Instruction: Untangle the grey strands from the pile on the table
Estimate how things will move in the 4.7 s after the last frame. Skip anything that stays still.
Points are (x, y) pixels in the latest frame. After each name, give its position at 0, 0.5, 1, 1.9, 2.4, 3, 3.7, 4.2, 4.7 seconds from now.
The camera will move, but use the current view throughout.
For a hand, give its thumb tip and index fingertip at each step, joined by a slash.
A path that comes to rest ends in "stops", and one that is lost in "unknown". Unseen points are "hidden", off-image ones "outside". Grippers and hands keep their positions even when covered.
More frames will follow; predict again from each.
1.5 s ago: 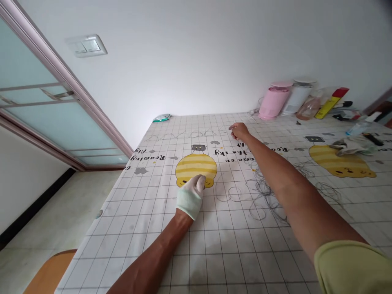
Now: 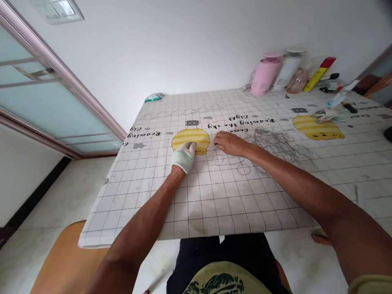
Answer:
left hand: (194, 143)/(198, 151) (205, 149)/(208, 150) (201, 147)/(206, 147) (207, 157)/(213, 155) (211, 154)/(216, 150) (210, 150)/(211, 148) (205, 152)/(209, 147) (196, 149)/(199, 144) (205, 150)/(208, 145)
right hand: (218, 145)/(217, 149) (227, 141)/(224, 140) (218, 156)/(218, 163) (219, 150)/(219, 155) (220, 154)/(214, 143) (221, 152)/(218, 152) (216, 155)/(217, 156) (219, 160)/(217, 163) (218, 152)/(217, 150)

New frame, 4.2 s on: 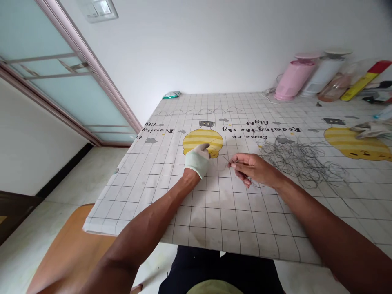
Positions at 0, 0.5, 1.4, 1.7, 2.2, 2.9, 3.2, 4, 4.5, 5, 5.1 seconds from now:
thin grey strand: (224, 165) (226, 164) (227, 163) (229, 163) (228, 163) (226, 161) (226, 163) (227, 161) (231, 164) (231, 166) (232, 167)
left hand: (207, 151)/(211, 146) (216, 153)/(220, 147) (219, 151)/(222, 150) (221, 154)/(226, 153) (223, 154)/(226, 159) (217, 156)/(221, 163) (220, 154)/(224, 161) (219, 151)/(222, 150) (223, 151)/(224, 153) (222, 151)/(220, 154) (226, 157)/(225, 160)
right hand: (231, 166)/(229, 168) (230, 157)/(230, 155) (234, 152)/(234, 156) (243, 146)/(236, 143) (239, 150)/(230, 148) (237, 154)/(226, 151) (234, 157)/(224, 153) (235, 152)/(231, 156) (242, 148)/(238, 151) (246, 144)/(245, 147) (249, 141)/(248, 146)

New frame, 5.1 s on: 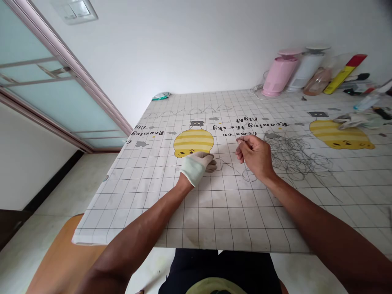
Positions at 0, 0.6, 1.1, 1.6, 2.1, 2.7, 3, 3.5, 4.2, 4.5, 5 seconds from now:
thin grey strand: (223, 166) (224, 165) (223, 164) (220, 164) (221, 164) (223, 162) (221, 164) (216, 163) stops
left hand: (216, 156)/(215, 159) (216, 161)/(219, 159) (217, 163)/(217, 163) (207, 147)/(205, 149) (219, 157)/(214, 141) (221, 159)/(216, 162) (218, 152)/(218, 142) (206, 149)/(210, 154) (205, 154)/(210, 153) (209, 155)/(214, 156) (207, 157)/(213, 155)
right hand: (237, 139)/(237, 143) (237, 142)/(234, 145) (236, 142)/(234, 144) (232, 148)/(226, 148) (234, 147)/(229, 147) (230, 147)/(226, 148) (227, 150)/(222, 151) (218, 156)/(219, 156) (221, 158)/(217, 160) (222, 158)/(218, 161) (223, 165)/(216, 164)

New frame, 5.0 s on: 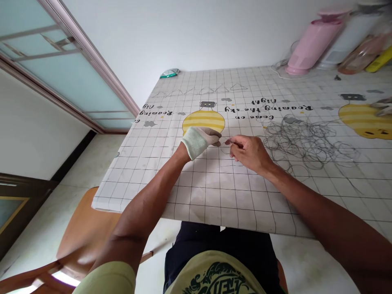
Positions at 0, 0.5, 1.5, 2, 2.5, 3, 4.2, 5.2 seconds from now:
thin grey strand: (224, 147) (227, 147) (229, 142) (228, 143) (228, 145) (229, 144) (232, 143) (230, 139)
left hand: (217, 139)/(223, 137) (221, 147)/(225, 148) (221, 136)/(228, 139) (222, 135)/(222, 128) (216, 141)/(221, 144) (225, 136)/(228, 130) (224, 137)/(229, 134) (215, 125)/(218, 132)
right hand: (234, 148)/(226, 147) (237, 142)/(229, 143) (240, 133)/(235, 135) (241, 136)/(234, 136) (239, 138)/(231, 139) (240, 136)/(233, 135) (242, 135)/(237, 134) (237, 132)/(233, 136)

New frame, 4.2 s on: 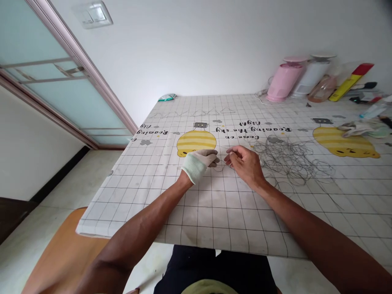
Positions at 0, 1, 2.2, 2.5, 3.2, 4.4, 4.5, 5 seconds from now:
thin grey strand: (221, 162) (219, 159) (242, 116) (245, 110) stops
thin grey strand: hidden hidden (220, 164) (220, 164) (219, 167) (223, 173) (222, 174) (222, 159)
left hand: (215, 156)/(219, 153) (206, 145)/(209, 151) (207, 154)/(211, 155) (203, 152)/(207, 154) (197, 144)/(201, 151) (219, 166)/(216, 171) (218, 166)/(218, 171) (212, 156)/(213, 159)

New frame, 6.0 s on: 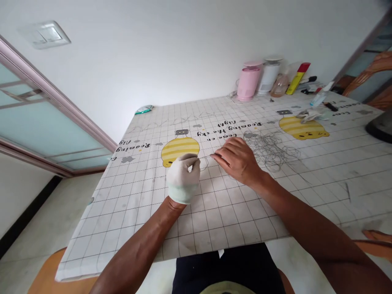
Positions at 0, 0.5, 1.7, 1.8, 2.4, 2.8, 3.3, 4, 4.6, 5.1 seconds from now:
left hand: (196, 160)/(200, 167) (203, 164)/(207, 158) (202, 160)/(206, 156) (202, 161)/(206, 157) (195, 155)/(197, 151) (203, 159)/(205, 160) (201, 156)/(202, 158) unknown
right hand: (214, 156)/(216, 161) (217, 152)/(219, 163) (216, 156)/(208, 153) (215, 156)/(210, 152) (209, 155)/(212, 163) (209, 154)/(212, 160) (208, 156)/(212, 165) (215, 167)/(226, 171) (210, 160)/(213, 166) (215, 160)/(216, 164)

